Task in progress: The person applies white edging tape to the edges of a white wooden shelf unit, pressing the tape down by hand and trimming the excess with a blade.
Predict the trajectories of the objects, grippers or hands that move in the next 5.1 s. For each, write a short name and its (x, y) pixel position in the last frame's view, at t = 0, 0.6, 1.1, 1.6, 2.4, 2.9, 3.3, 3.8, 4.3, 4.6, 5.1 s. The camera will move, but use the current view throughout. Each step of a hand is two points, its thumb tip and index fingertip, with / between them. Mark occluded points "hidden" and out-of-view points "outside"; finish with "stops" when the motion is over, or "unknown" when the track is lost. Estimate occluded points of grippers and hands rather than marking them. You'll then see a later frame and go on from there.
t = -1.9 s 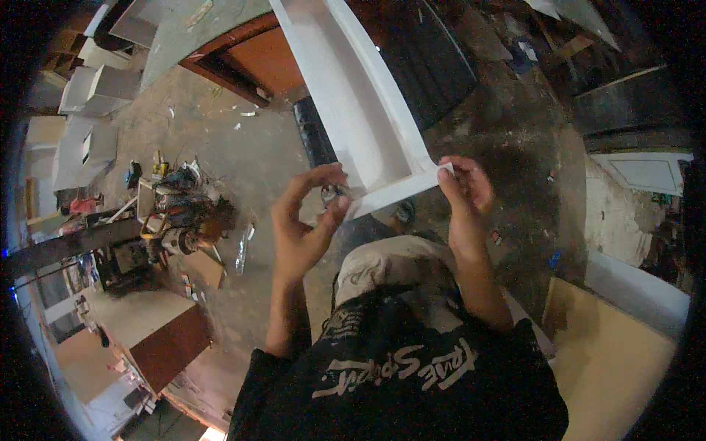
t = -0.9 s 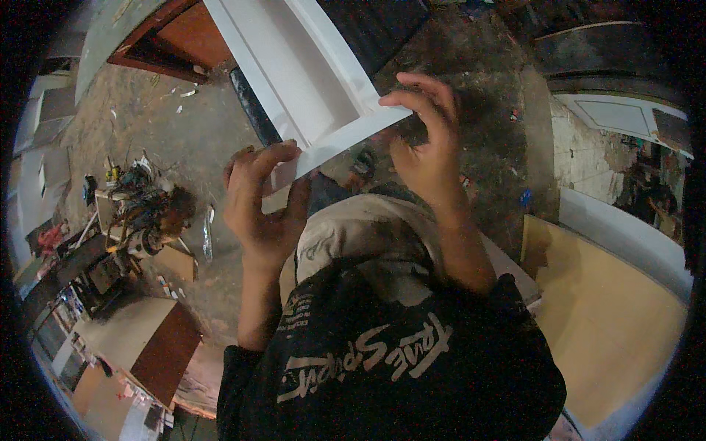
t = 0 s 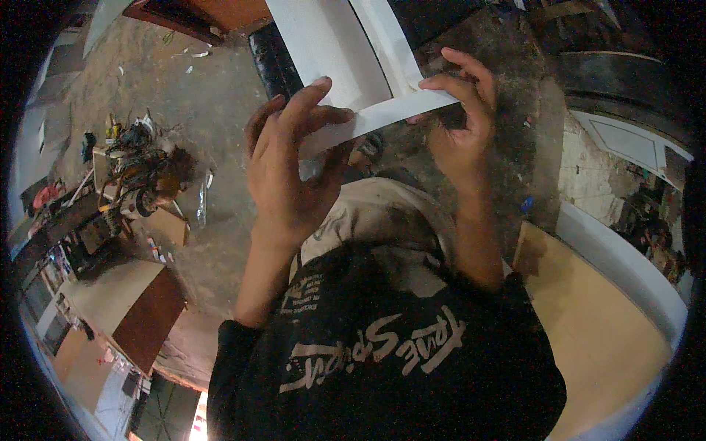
white edging tape strip: (377, 116) (372, 116) (372, 123) (369, 131) (370, 145) (367, 133) (362, 133) (359, 126) (365, 130) (369, 125) (399, 119)
left hand: (343, 138)/(330, 92) (340, 143)/(286, 100) (333, 145)/(273, 102) (242, 175)/(226, 139) (290, 175)/(274, 150) (281, 173)/(275, 147) (266, 180)/(265, 158) (250, 173)/(245, 150) (265, 172)/(256, 146) (269, 170)/(260, 142) (336, 136)/(289, 83)
right hand: (406, 114)/(425, 84) (415, 116)/(419, 92) (425, 98)/(451, 68) (444, 105)/(463, 87) (472, 104)/(479, 94) (457, 106)/(465, 98) (467, 100)/(466, 95) (465, 91)/(465, 94) (476, 93)/(476, 91) (476, 92)/(477, 90) (475, 95)/(477, 97)

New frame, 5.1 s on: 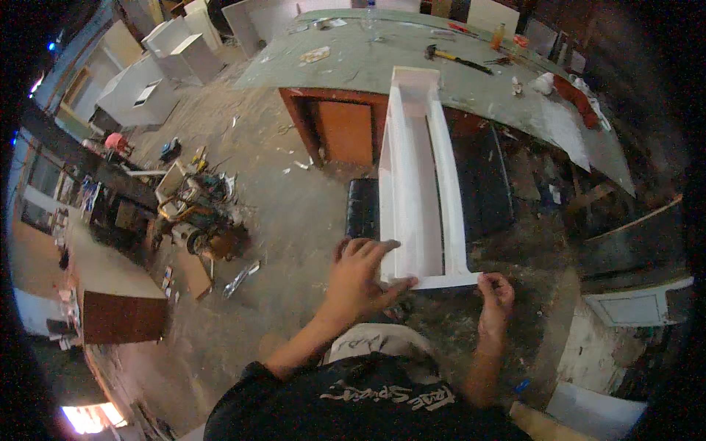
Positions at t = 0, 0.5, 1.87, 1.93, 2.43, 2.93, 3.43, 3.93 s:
left hand: (406, 278)/(396, 243) (416, 292)/(419, 272) (412, 295)/(423, 282) (413, 301)/(427, 282) (228, 215)/(231, 209) (235, 144)/(240, 141) (233, 105)/(236, 105) (248, 71)/(251, 72)
right hand: (481, 276)/(482, 278) (470, 276)/(472, 279) (479, 277)/(481, 276) (482, 279)/(485, 278) (383, 323)/(381, 319) (307, 138)/(318, 140) (327, 83)/(346, 87) (338, 87)/(342, 87)

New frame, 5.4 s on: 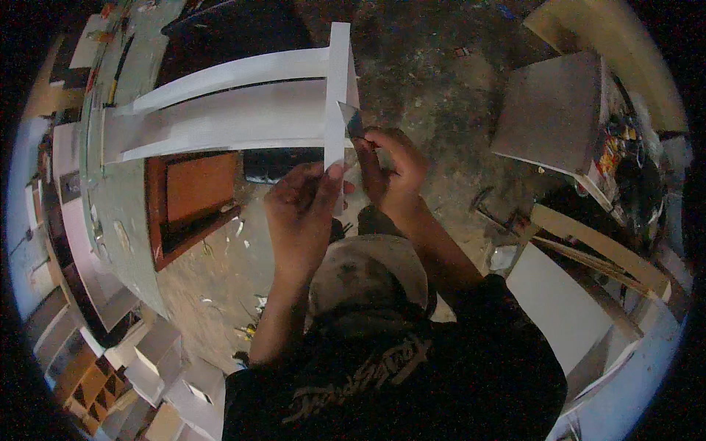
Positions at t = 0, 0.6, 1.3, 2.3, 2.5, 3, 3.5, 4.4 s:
white edging tape strip: (335, 110) (328, 96) (328, 102) (321, 111) (334, 62) stops
flat metal blade: (352, 120) (345, 116) (337, 130) (319, 137) (314, 156) (356, 195) (245, 228) (143, 262)
short white tape offcut: hidden hidden hidden hidden (313, 191) (141, 153) (135, 213) (142, 298)
left hand: (336, 170)/(337, 170) (320, 166)/(326, 168) (320, 168)/(327, 173) (322, 173)/(327, 181) (326, 186)/(330, 192) (112, 179)/(112, 171) (56, 232)/(51, 222) (269, 332)/(267, 328)
right hand: (358, 147)/(363, 132) (348, 144)/(355, 128) (340, 148)/(348, 135) (345, 158)/(340, 143) (341, 178)/(337, 167) (378, 193)/(373, 191) (329, 205)/(329, 202) (150, 262)/(151, 258)

